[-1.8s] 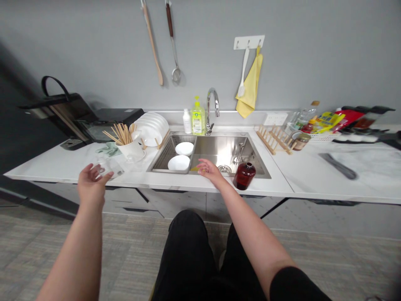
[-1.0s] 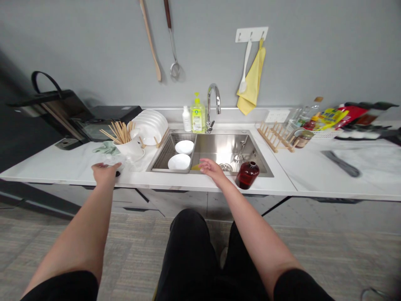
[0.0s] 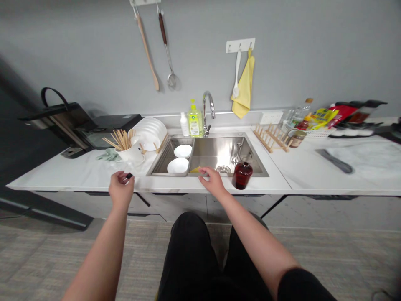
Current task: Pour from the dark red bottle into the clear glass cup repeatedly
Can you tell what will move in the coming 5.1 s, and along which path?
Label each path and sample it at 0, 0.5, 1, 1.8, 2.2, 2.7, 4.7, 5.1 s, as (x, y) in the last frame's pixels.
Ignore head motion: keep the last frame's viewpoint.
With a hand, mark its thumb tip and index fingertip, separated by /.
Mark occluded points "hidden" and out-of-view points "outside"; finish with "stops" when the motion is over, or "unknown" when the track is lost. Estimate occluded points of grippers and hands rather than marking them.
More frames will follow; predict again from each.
dark red bottle: (242, 176) (243, 176) (230, 175) (227, 176) (227, 175) (228, 175) hidden (123, 175)
small black bottle cap: (128, 176) (218, 171) (229, 163) (230, 166) (230, 166) (228, 167) hidden (114, 170)
left hand: (133, 178)/(125, 174) (221, 176)/(213, 166) (230, 166)/(228, 160) (229, 168)/(233, 160) (225, 164)/(223, 157) (227, 164)/(225, 165) unknown
right hand: (198, 179)/(198, 173) (241, 185)/(256, 166) (223, 185)/(228, 168) (219, 186)/(224, 169) (220, 186)/(223, 167) (220, 186)/(223, 168) (221, 186)/(220, 174) (237, 173)/(235, 169)

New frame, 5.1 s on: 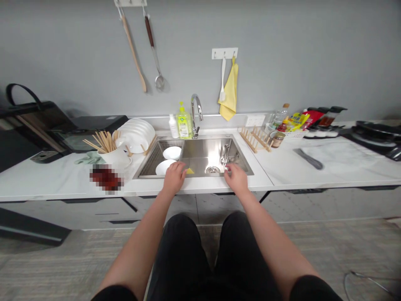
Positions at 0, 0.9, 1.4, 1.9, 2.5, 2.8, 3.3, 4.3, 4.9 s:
dark red bottle: (107, 179) (101, 180) (98, 181) (167, 171) (196, 174) (206, 177) (217, 178) stops
small black bottle cap: (96, 173) (92, 174) (91, 174) (162, 160) (196, 166) (206, 167) hidden hidden hidden
right hand: (224, 173)/(223, 169) (226, 174)/(226, 175) (227, 174)/(226, 175) (226, 174)/(226, 175) (225, 178)/(223, 174) (213, 188)/(212, 170) (211, 185)/(212, 169) stops

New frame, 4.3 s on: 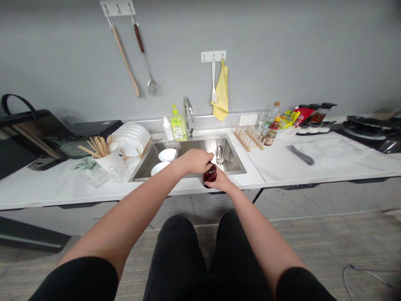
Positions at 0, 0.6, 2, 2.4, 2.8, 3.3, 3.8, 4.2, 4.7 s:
dark red bottle: (210, 175) (210, 175) (226, 173) stops
clear square bottle: (120, 171) (120, 171) (120, 171) (120, 171) (120, 171) (120, 171) (114, 168) (124, 173) (183, 169)
left hand: (214, 165)/(207, 162) (216, 164)/(209, 159) (109, 187)/(103, 188) (112, 187)/(104, 186) (112, 187)/(104, 186) (104, 189)/(95, 188) (126, 172)/(105, 168) (133, 175)/(119, 172) (186, 173)/(178, 163)
right hand: (206, 183)/(206, 169) (206, 183)/(207, 170) (221, 182)/(223, 169) (221, 182)/(223, 169) (221, 182)/(223, 169) (221, 181)/(223, 169) (221, 182)/(224, 169) (222, 182)/(224, 169) (223, 181)/(226, 167)

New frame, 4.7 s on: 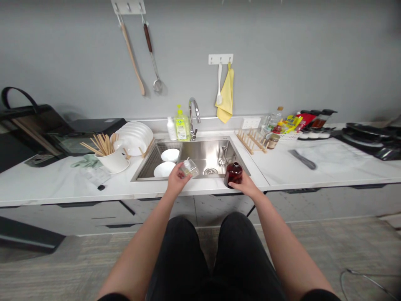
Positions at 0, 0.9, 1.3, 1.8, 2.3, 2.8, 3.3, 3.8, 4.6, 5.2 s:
white nozzle cap with tube: (188, 161) (187, 166) (189, 168) (187, 168) (187, 168) (188, 169) (188, 168) (188, 169) (187, 169) (186, 163)
left hand: (191, 175)/(183, 164) (189, 170)/(189, 164) (191, 171)/(190, 167) (191, 171)/(188, 168) (190, 172)/(186, 168) (189, 172)/(189, 168) (191, 173)/(188, 167) (190, 173)/(189, 170) (191, 174)/(188, 169) (189, 167)/(187, 164)
right hand: (228, 183)/(231, 169) (188, 182)/(192, 166) (188, 181)/(191, 167) (187, 183)/(191, 171) (187, 183)/(190, 170) (186, 183)/(190, 172) stops

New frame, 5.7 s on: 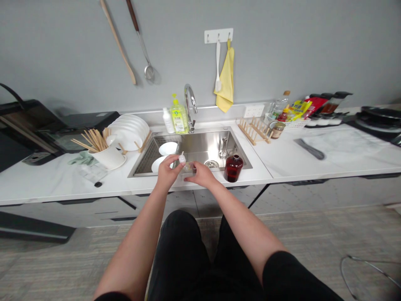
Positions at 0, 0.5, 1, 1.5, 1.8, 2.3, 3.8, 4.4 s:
white nozzle cap with tube: (182, 158) (177, 158) (175, 160) (162, 165) (152, 169) (107, 179) hidden hidden
left hand: (184, 162)/(182, 159) (181, 162)/(179, 159) (177, 163)/(176, 161) (166, 165)/(163, 166) (150, 173)/(147, 174) (112, 183)/(106, 185) (120, 180)/(117, 179) (117, 179)/(116, 181)

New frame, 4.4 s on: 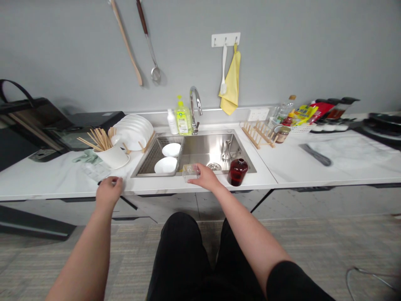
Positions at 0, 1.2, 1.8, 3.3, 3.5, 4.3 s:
dark red bottle: (237, 172) (237, 172) (237, 172) (227, 168) (209, 159) (196, 153)
clear square bottle: (191, 171) (193, 169) (238, 147) hidden (255, 161) (217, 156)
left hand: (121, 179)/(119, 181) (192, 176)/(190, 163) (187, 172)/(189, 164) (234, 177)/(226, 161) (216, 167)/(206, 152) (202, 160)/(193, 149)
right hand: (188, 182)/(192, 169) (189, 177)/(194, 160) (229, 160)/(241, 130) unknown

